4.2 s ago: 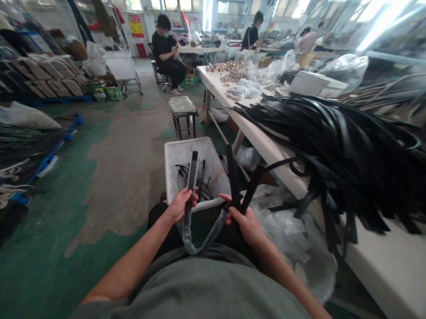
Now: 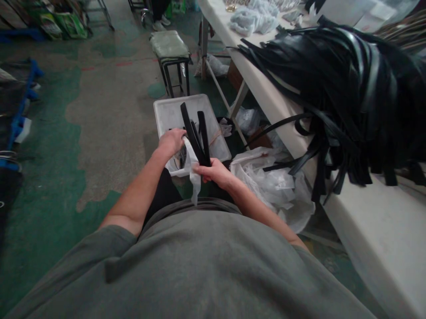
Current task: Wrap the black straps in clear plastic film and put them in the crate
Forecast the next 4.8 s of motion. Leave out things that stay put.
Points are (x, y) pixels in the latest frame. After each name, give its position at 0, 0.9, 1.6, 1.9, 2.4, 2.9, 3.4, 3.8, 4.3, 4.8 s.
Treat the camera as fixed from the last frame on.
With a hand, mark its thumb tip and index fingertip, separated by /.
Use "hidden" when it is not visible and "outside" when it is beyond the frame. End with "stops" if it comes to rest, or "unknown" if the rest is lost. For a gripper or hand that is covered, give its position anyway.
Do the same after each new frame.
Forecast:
bunch of black straps: (201, 149) (222, 135) (223, 149) (226, 171) (215, 177) (215, 177) (214, 175) (219, 172) (223, 163) (220, 157)
clear plastic film sleeve: (193, 168) (209, 159) (201, 165) (183, 169) (182, 160) (181, 156) (184, 158) (179, 151) (179, 157) (177, 138)
left hand: (184, 139)/(186, 139) (212, 167)/(211, 169) (194, 162)/(191, 166) (184, 150)/(185, 155) (181, 147)/(183, 153) (187, 152)/(185, 156) (198, 166)/(194, 167) (192, 161)/(187, 162) (190, 160)/(186, 161) (193, 154)/(189, 152)
right hand: (192, 167)/(198, 170) (207, 147)/(212, 152) (218, 155)/(212, 156) (221, 179)/(217, 184) (218, 186)/(218, 197) (214, 185)/(215, 195) (212, 185)/(215, 189) (214, 184)/(217, 183) (217, 178)/(218, 175) (212, 171)/(212, 170)

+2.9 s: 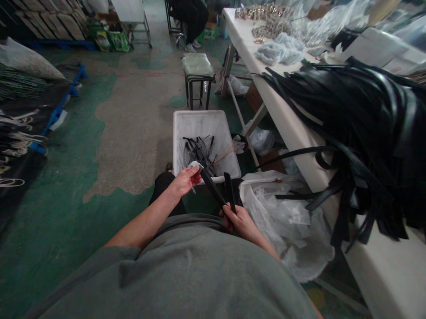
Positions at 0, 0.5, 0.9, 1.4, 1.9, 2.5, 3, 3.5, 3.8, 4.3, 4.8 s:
bunch of black straps: (225, 197) (223, 194) (230, 193) (235, 184) (233, 177) (216, 183) (218, 183) (219, 185) (219, 182) (221, 179) (203, 174)
single black strap: (213, 189) (213, 191) (209, 183) (215, 185) (215, 182) (211, 187) (210, 187) (210, 187) (211, 186) (214, 187) (204, 189)
clear plastic film sleeve: (194, 169) (197, 171) (192, 164) (191, 169) (193, 151) (198, 182) (200, 180) (202, 181) (207, 182) (212, 185) (199, 189)
left hand: (200, 166)/(197, 170) (208, 182)/(205, 182) (203, 175)/(198, 176) (201, 174)/(197, 175) (206, 169)/(202, 167) (209, 187)/(204, 188) (210, 190)/(207, 190) (209, 190)/(206, 189) (204, 183)/(202, 182) (209, 183)/(205, 183) (211, 187)/(211, 185)
right hand: (222, 205)/(221, 216) (220, 204)/(223, 209) (223, 204)/(226, 204) (227, 198)/(228, 195) (223, 191)/(223, 189) (217, 198)/(217, 201) (216, 195)/(216, 196) (218, 197)/(215, 192) (219, 194)/(216, 190) (219, 191)/(217, 191) (221, 194)/(211, 188)

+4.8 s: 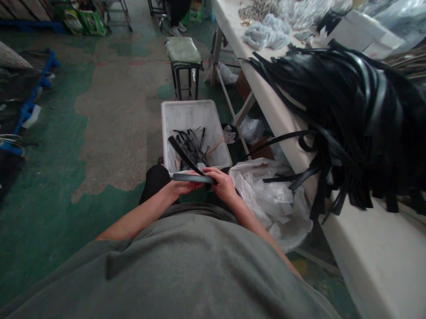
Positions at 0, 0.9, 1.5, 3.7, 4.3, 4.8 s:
bunch of black straps: (193, 163) (245, 150) (229, 156) (249, 196) (221, 169) (220, 148)
single black strap: (195, 178) (194, 206) (212, 188) hidden hidden hidden
clear plastic film sleeve: (190, 178) (198, 208) (209, 192) hidden hidden hidden
clear plastic film sleeve: hidden hidden hidden (255, 175) (198, 173) (199, 169)
left hand: (202, 176)/(202, 174) (201, 171)/(205, 172) (218, 180)/(218, 182) (256, 177)/(252, 181) (183, 161)/(186, 160) (186, 189)/(189, 187)
right hand: (211, 182)/(202, 177) (229, 159)/(224, 151) (218, 170)/(213, 167) (237, 205)/(229, 200) (209, 178)/(200, 180) (203, 159)/(207, 162)

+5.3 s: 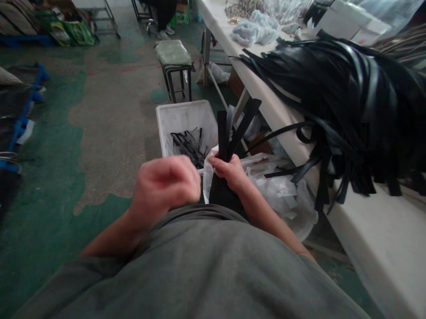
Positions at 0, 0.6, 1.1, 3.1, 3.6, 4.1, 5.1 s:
bunch of black straps: (228, 142) (211, 146) (213, 146) (201, 157) (195, 148) (215, 154) (202, 175)
clear plastic film sleeve: (208, 175) (198, 181) (196, 179) (198, 175) (201, 166) (140, 136) (169, 167)
right hand: (207, 157)/(212, 163) (201, 166)/(203, 168) (203, 164)/(204, 166) (193, 155)/(195, 154) (199, 168)/(202, 170) (209, 162)/(204, 171) (199, 191)/(203, 194)

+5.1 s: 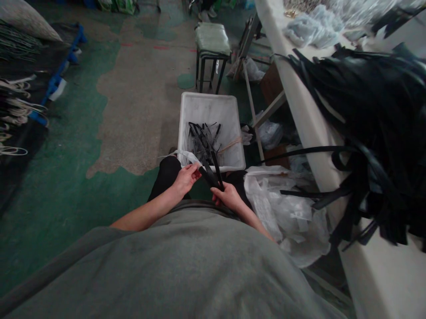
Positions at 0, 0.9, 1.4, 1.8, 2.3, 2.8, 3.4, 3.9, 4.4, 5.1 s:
bunch of black straps: (217, 175) (226, 172) (231, 171) (230, 169) (227, 165) (249, 164) (257, 169) (271, 189) (241, 154) (298, 185)
single black strap: (208, 179) (215, 175) (220, 176) (222, 176) (225, 181) (226, 178) (238, 177) (206, 192) (229, 197) (219, 191)
clear plastic film sleeve: (186, 158) (202, 156) (198, 160) (205, 161) (212, 169) (216, 164) (227, 174) (208, 196) (228, 199) (216, 190)
left hand: (198, 165)/(196, 166) (213, 171)/(210, 169) (217, 172)/(212, 172) (218, 169)/(214, 169) (221, 172)/(217, 171) (220, 169)/(217, 170) (222, 165)/(227, 164) (208, 131)/(212, 131) (234, 181)/(237, 178) (220, 161)/(219, 163)

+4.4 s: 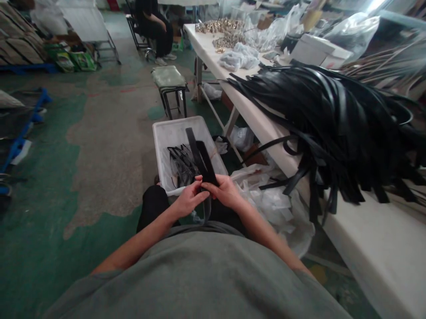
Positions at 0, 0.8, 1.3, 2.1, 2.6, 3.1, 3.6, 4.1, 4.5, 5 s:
bunch of black straps: (206, 167) (259, 179) (226, 201) (236, 187) (194, 160) (201, 166) (202, 166) (208, 162) (205, 162) (213, 183)
clear plastic film sleeve: (207, 212) (197, 206) hidden hidden hidden hidden hidden hidden hidden hidden
clear plastic film sleeve: hidden hidden hidden (222, 189) (192, 197) (195, 199) (198, 203) (203, 190) (204, 197) (197, 187)
left hand: (208, 192)/(212, 189) (195, 177)/(196, 179) unknown
right hand: (203, 182)/(198, 179) (239, 193)/(234, 188) (223, 220)/(214, 213) (226, 195)/(218, 202) (189, 182)/(190, 183) (191, 186)/(191, 180) (196, 188)/(197, 185) (200, 182)/(197, 175) (199, 181)/(197, 176) (211, 192)/(209, 197)

